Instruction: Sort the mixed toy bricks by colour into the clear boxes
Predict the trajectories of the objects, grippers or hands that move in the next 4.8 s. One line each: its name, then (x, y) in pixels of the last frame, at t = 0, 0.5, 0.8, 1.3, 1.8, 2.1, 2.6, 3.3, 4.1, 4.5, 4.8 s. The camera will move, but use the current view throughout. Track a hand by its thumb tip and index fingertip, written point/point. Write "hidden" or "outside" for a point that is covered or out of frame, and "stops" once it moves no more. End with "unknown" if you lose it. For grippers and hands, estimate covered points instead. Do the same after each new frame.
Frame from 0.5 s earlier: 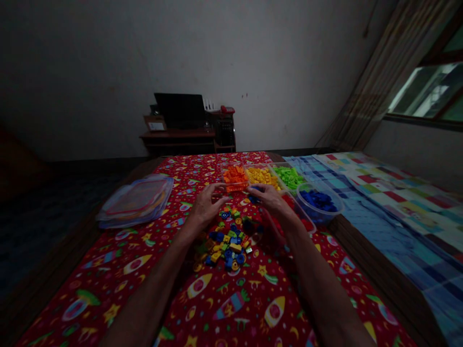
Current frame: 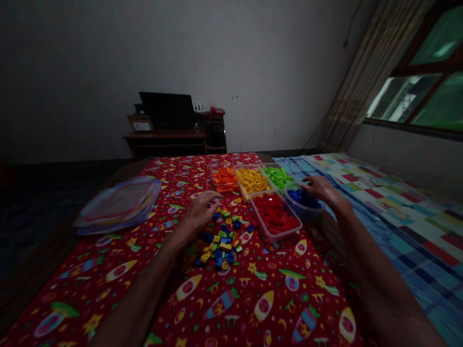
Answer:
pile of mixed toy bricks: (218, 243) (218, 243) (218, 243) (218, 243) (215, 241) (218, 243) (205, 247) stops
bunch of yellow toy bricks: hidden hidden hidden hidden hidden hidden hidden (204, 226) (214, 215) (242, 178) (242, 179)
left hand: (220, 202)/(224, 200) (223, 205)/(227, 204) (223, 206)/(227, 205) (206, 225)/(205, 209) (222, 258)/(211, 221) (206, 214)/(205, 202) (208, 211)/(214, 208) (204, 227)/(203, 232) (204, 219)/(201, 228) (203, 232)/(204, 235) (203, 220)/(204, 225)
right hand: (302, 183)/(301, 180) (307, 198)/(299, 198) (308, 198)/(297, 194) (255, 223)/(245, 218) (225, 236)/(224, 217) (226, 203)/(228, 196) (226, 213)/(223, 217) (218, 212)/(211, 210) (212, 218)/(211, 219) (243, 181)/(241, 179) (238, 182)/(237, 180)

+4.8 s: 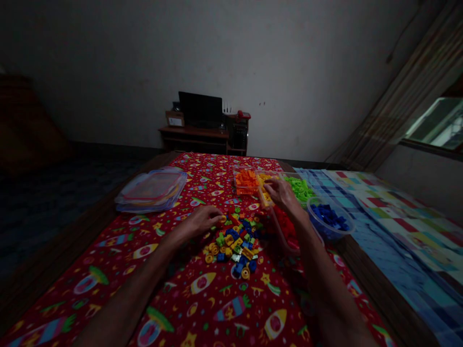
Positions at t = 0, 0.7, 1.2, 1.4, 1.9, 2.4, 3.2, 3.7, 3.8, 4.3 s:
left hand: (224, 218)/(222, 223) (215, 232)/(218, 234) (212, 240)/(221, 236) (229, 232)/(234, 229) (231, 230)/(235, 228) (238, 218)/(240, 204) (232, 234)/(232, 231) (229, 226)/(228, 230) (229, 225)/(228, 229) (233, 223)/(229, 231)
right hand: (262, 187)/(260, 185) (249, 214)/(244, 216) (238, 222)/(234, 223) (244, 218)/(237, 216) (243, 212)/(238, 213) (240, 211)/(241, 219) (240, 230)/(239, 231) (241, 233)/(239, 236) (241, 234)/(240, 236) (241, 222)/(242, 224)

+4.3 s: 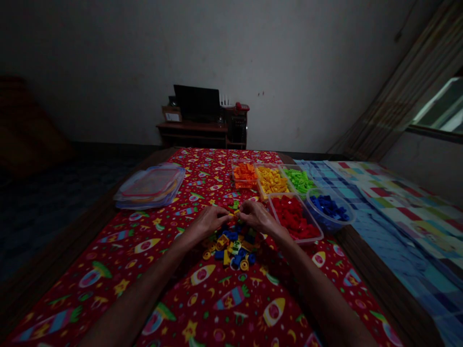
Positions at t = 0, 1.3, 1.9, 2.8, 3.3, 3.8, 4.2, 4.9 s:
bunch of orange toy bricks: (235, 214) hidden hidden (243, 187) (247, 163) hidden hidden hidden
left hand: (231, 216)/(228, 225) (221, 212)/(224, 213) (220, 211)/(224, 212) (210, 205)/(214, 201) (209, 208)/(215, 205) stops
right hand: (239, 215)/(240, 217) (247, 206)/(246, 208) (234, 215)/(237, 213) (241, 191)/(244, 195) (247, 162)/(251, 169) (253, 207)/(253, 211) (251, 214)/(250, 217) (243, 197)/(243, 201)

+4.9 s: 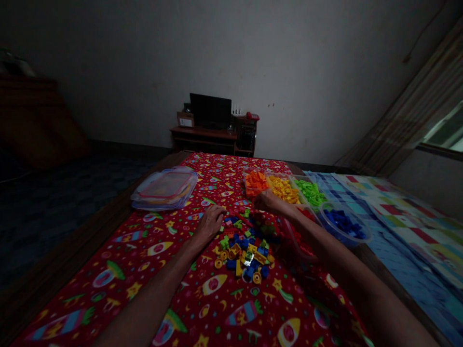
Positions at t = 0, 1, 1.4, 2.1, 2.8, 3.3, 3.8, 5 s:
pile of mixed toy bricks: (243, 251) (243, 251) (243, 251) (243, 251) (243, 251) (249, 249) (265, 256) (265, 256)
bunch of red toy bricks: (255, 204) (238, 211) (247, 207) (296, 210) hidden hidden hidden hidden
left hand: (222, 215)/(228, 215) (231, 218)/(236, 212) (232, 207)/(230, 201) (236, 205)/(236, 195) (231, 236)/(232, 217) (237, 243)/(237, 223) (233, 231)/(235, 225) (239, 211)/(237, 207)
right hand: (256, 206)/(255, 209) (241, 216)/(238, 215) (245, 211)/(244, 210) (295, 214)/(288, 208) (275, 247)/(268, 236) (256, 257)/(248, 240) unknown

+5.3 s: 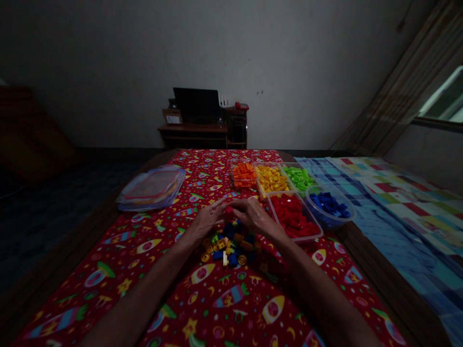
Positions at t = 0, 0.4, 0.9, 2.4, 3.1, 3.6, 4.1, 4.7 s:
pile of mixed toy bricks: (230, 246) (230, 246) (236, 236) (230, 236) stops
red toy brick: (229, 211) (291, 196) (284, 202) hidden hidden hidden hidden hidden
orange toy brick: hidden hidden hidden hidden hidden (260, 212) (254, 167) hidden
left hand: (226, 203)/(227, 199) (229, 212)/(233, 209) (252, 258)/(262, 245) (236, 222)/(238, 219) (228, 213)/(225, 196) (230, 214)/(232, 204) (232, 217)/(233, 208) (226, 207)/(228, 202)
right hand: (233, 211)/(225, 211) (292, 196)/(288, 193) (281, 198)/(275, 196) (268, 219)/(261, 216) (252, 227)/(252, 230) (264, 214)/(259, 215) (254, 167)/(249, 161) (240, 213)/(242, 216)

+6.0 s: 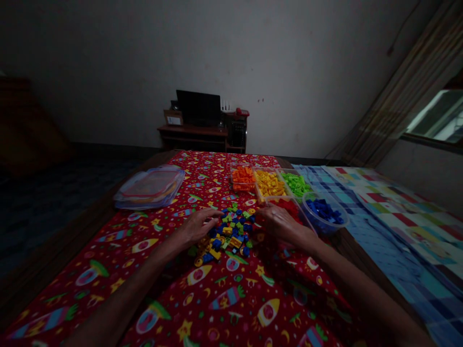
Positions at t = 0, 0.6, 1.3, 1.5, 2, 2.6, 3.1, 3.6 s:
red toy brick: (257, 217) (292, 201) hidden hidden hidden hidden hidden hidden
left hand: (219, 219)/(223, 218) (217, 218)/(221, 216) (219, 260)/(213, 227) (237, 245)/(232, 212) (226, 205)/(227, 201) (224, 211)/(226, 209) (225, 209)/(222, 214) (236, 200)/(237, 198)
right hand: (268, 223)/(259, 221) (295, 208)/(288, 198) (240, 221)/(237, 213) (242, 215)/(236, 209) (247, 200)/(241, 194) (242, 212)/(243, 215) (237, 211)/(234, 208) (243, 191)/(237, 197)

